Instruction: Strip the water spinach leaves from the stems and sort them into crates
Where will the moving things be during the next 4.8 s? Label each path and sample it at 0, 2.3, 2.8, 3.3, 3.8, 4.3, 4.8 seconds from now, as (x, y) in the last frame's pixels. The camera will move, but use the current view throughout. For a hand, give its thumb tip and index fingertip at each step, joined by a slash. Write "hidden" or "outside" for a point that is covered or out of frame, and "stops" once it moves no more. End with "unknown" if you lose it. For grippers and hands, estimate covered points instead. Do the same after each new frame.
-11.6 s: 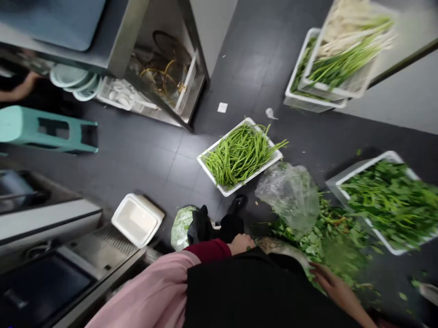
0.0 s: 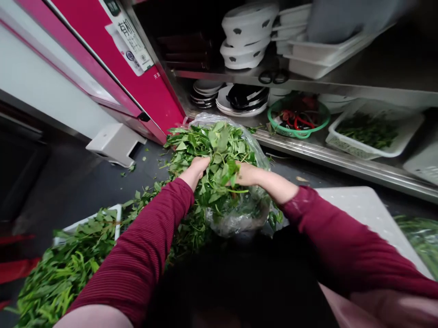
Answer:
bunch of leafy scraps with orange ties: (216, 159) (244, 176) (226, 188) (238, 179) (243, 184) (242, 186) (232, 202)
clear plastic bag of leaf scraps: (240, 202) (240, 202) (240, 202) (240, 202) (231, 190) (226, 195) (230, 196)
left hand: (215, 159)/(212, 161) (230, 209)/(235, 215) (204, 204)/(199, 192) (245, 202)/(245, 189) (201, 203)/(204, 197) (209, 200)/(208, 198) (246, 167)/(248, 163)
right hand: (225, 183)/(226, 174) (274, 179)/(293, 140) (243, 187)/(245, 156) (253, 190)/(242, 179) (258, 184)/(247, 176) (257, 186)/(245, 176) (239, 190)/(239, 168)

